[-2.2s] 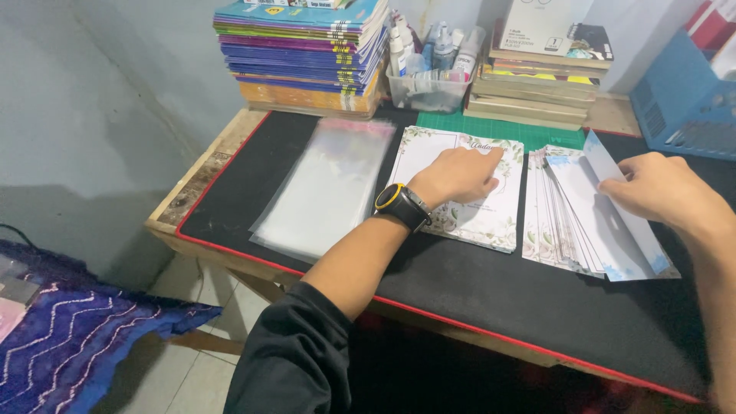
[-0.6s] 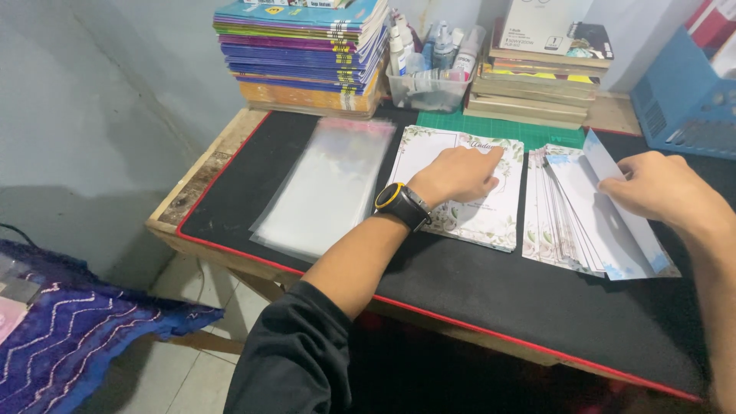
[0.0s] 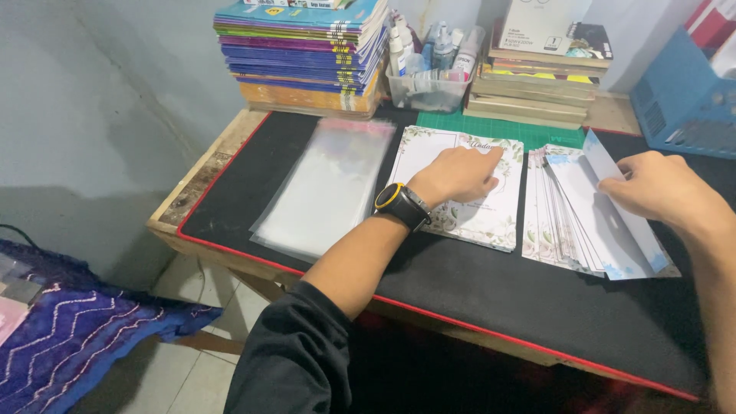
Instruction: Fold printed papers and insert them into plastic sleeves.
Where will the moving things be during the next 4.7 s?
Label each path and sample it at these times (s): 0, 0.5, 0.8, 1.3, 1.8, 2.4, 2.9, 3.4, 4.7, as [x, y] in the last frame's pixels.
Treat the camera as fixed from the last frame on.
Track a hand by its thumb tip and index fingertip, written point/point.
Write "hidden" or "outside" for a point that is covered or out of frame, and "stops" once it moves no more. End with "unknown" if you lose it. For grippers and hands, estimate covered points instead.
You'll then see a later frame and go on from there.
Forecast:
floral printed invitation card: [609, 210] [609, 211] [609, 212] [610, 212] [610, 212] [561, 106] [549, 106] [523, 183] [451, 176]
left hand: [495, 180]/[489, 164] [495, 181]/[489, 162] [495, 181]/[490, 162] [494, 181]/[490, 163] [494, 181]/[490, 162] [498, 73]/[553, 85] [478, 89]/[524, 81] [492, 167]/[511, 134] [431, 126]/[431, 110]
right hand: [606, 184]/[616, 193] [606, 184]/[619, 199] [608, 185]/[621, 200] [606, 185]/[621, 194] [610, 184]/[624, 195] [612, 145]/[584, 126] [568, 178]/[525, 154] [591, 154]/[613, 93] [494, 234]/[498, 188]

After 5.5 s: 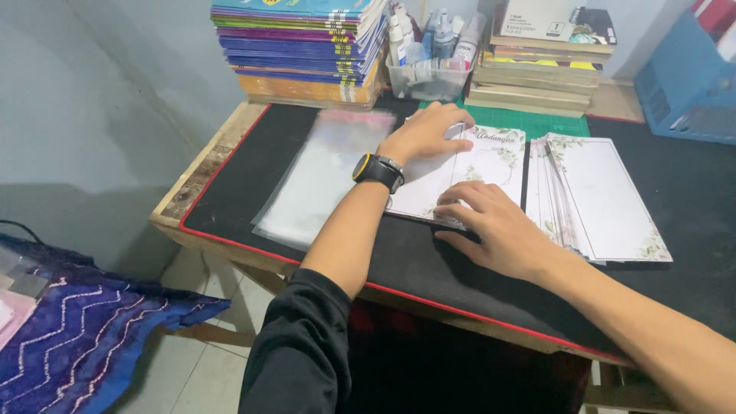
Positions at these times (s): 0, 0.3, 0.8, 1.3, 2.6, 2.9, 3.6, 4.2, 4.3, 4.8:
floral printed invitation card: [605, 198] [605, 198] [605, 198] [605, 198] [626, 195] [607, 181] [534, 128] [522, 129] [507, 129] [456, 165]
left hand: [473, 148]/[470, 129] [472, 145]/[470, 128] [471, 146]/[470, 128] [467, 145]/[468, 132] [467, 142]/[470, 131] [507, 102]/[529, 119] [491, 108]/[497, 69] [465, 90]/[458, 75] [463, 91]/[444, 59] [433, 154]/[416, 101]
right hand: [441, 233]/[438, 214] [444, 222]/[441, 214] [445, 226]/[443, 216] [510, 177]/[510, 144] [640, 163]/[635, 164] unknown

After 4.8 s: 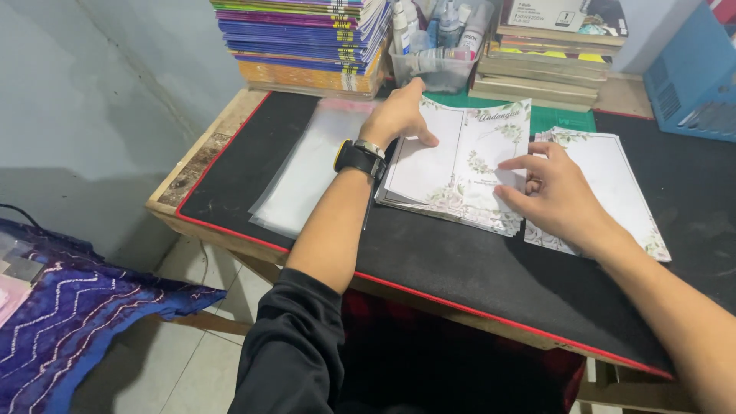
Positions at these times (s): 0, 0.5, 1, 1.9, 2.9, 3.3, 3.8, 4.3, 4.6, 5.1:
floral printed invitation card: [460, 158] [462, 164] [462, 165] [463, 160] [467, 162] [455, 177] stops
floral printed invitation card: [612, 186] [612, 186] [612, 186] [612, 186] [612, 186] [612, 186] [615, 205] [611, 186] [607, 145] [562, 157]
left hand: [437, 146]/[420, 90] [478, 127]/[433, 95] [473, 125]/[450, 116] [471, 131]/[459, 106] [469, 130]/[459, 111] [473, 129]/[455, 117] [473, 128]/[456, 118] [474, 123]/[453, 110] [514, 99]/[499, 95] [550, 131]/[538, 79]
right hand: [498, 192]/[500, 170] [481, 231]/[496, 186] [480, 231]/[497, 207] [447, 218]/[445, 202] [446, 220]/[450, 211] [512, 175]/[519, 145] [565, 186]/[607, 141] [580, 182]/[608, 128] [583, 151]/[606, 93] [562, 150]/[558, 108]

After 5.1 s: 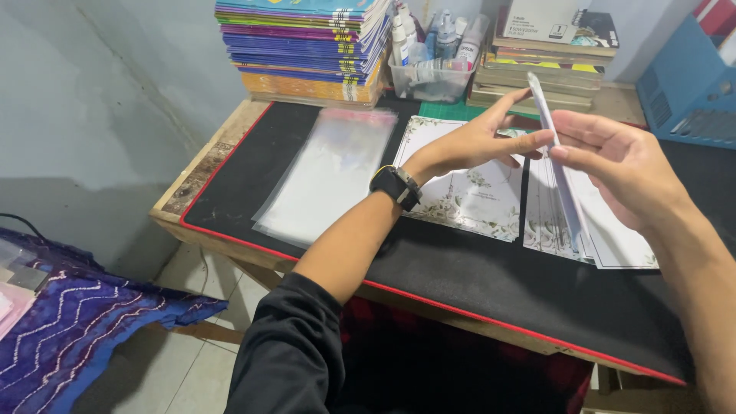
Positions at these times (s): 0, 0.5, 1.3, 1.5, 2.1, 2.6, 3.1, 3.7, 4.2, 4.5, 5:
floral printed invitation card: [558, 161] [548, 138] [542, 72] [574, 101] [540, 104] [471, 157] [473, 176] [467, 172] stops
left hand: [546, 137]/[533, 88] [513, 116]/[519, 92] [499, 90]/[443, 13] [528, 143]/[526, 34] [491, 97]/[483, 79] [451, 137]/[434, 83] [482, 146]/[480, 129] [480, 150]/[481, 130] [480, 147]/[482, 129] [471, 138]/[480, 128] [460, 145]/[480, 128]
right hand: [558, 155]/[554, 115] [621, 114]/[611, 105] [603, 129]/[595, 105] [558, 145]/[557, 112] [597, 119]/[618, 71] [508, 191]/[512, 155] [507, 195]/[520, 161] [455, 239]/[455, 214] [451, 224]/[449, 206] stops

